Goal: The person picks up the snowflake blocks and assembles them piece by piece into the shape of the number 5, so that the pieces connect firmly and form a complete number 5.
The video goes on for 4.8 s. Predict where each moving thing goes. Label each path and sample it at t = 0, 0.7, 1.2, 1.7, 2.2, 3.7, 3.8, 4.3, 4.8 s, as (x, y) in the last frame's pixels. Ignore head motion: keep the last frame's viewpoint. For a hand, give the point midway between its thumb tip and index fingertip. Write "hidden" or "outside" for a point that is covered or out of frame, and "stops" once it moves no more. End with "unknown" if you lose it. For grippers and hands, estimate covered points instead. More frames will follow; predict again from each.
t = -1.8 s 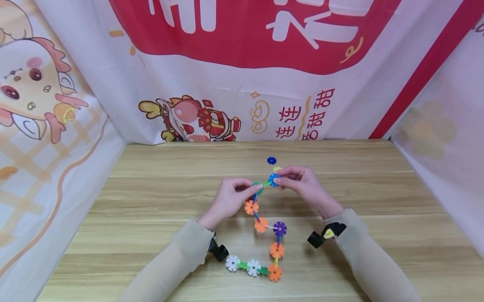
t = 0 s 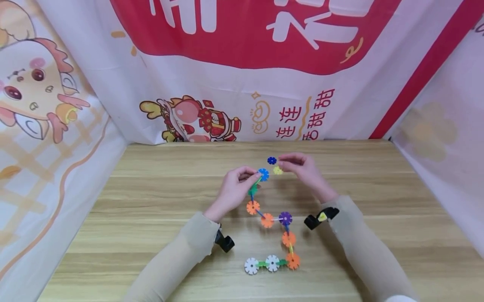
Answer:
yellow snowflake block: (278, 169) (278, 171) (276, 174) (272, 178) (275, 174) (268, 176) stops
dark blue snowflake block: (271, 160) (271, 160) (271, 160) (271, 160) (271, 160) (276, 163) (279, 165) (278, 175) (275, 176)
right hand: (274, 161) (274, 170) (274, 174) (271, 179) (269, 168) (275, 160) (277, 162) (278, 171) (274, 174)

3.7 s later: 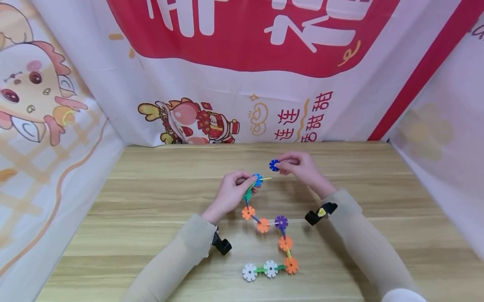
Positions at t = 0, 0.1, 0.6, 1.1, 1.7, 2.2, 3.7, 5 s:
multicolored snowflake block chain: (263, 226) (263, 226) (262, 225) (261, 226) (258, 221) (257, 220) (261, 202) (271, 183)
yellow snowflake block: (266, 179) (266, 178) (266, 178) (265, 179) (265, 176) (263, 176) (258, 192) (278, 211)
dark blue snowflake block: (275, 165) (277, 167) (276, 178) (273, 179) (273, 175) (271, 176) (267, 193) (279, 222)
left hand: (253, 179) (252, 178) (252, 179) (252, 179) (252, 174) (251, 176) (247, 185) (239, 167)
right hand: (273, 162) (275, 164) (276, 173) (272, 176) (274, 173) (269, 244) (277, 200) (270, 155)

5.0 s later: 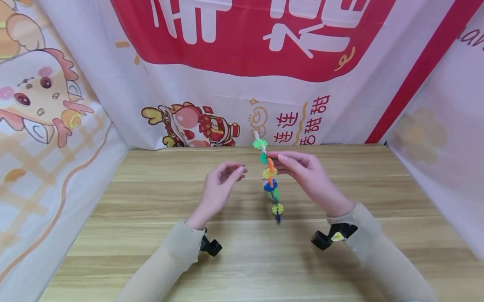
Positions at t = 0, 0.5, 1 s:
multicolored snowflake block chain: (271, 182) (263, 179) (265, 190)
light blue snowflake block: hidden (273, 204) (258, 228)
yellow snowflake block: (278, 209) (268, 210) (249, 228)
dark blue snowflake block: (278, 219) (262, 215) (240, 226)
left hand: (240, 167) (246, 160) (244, 153)
right hand: (269, 155) (258, 160) (267, 194)

